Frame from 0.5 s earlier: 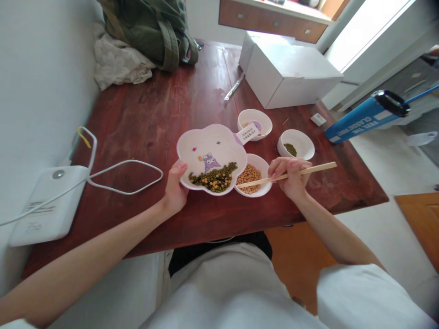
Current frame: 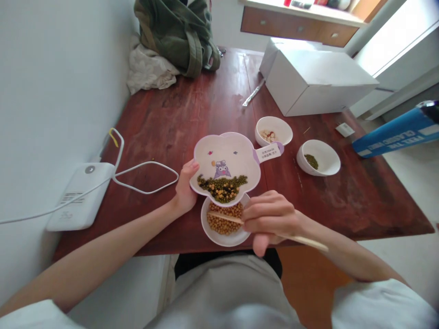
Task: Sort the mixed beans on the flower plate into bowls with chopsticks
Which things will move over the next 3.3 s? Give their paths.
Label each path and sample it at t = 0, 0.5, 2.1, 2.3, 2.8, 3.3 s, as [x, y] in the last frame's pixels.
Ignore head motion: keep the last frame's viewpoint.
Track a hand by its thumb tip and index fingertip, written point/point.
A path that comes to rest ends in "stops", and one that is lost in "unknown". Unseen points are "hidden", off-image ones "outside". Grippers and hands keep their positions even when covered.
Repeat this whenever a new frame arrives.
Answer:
pair of wooden chopsticks: [266, 230] [298, 190] [280, 188] stops
left hand: [201, 159]/[205, 169] [205, 165]/[217, 167] [204, 171]/[205, 166] [205, 173]/[203, 164] [207, 170]/[208, 164] [201, 169]/[200, 164]
right hand: [249, 261]/[241, 238] [291, 187]/[272, 196] [292, 171]/[266, 193] [291, 169]/[267, 192] [289, 172]/[266, 194] [294, 169]/[267, 193]

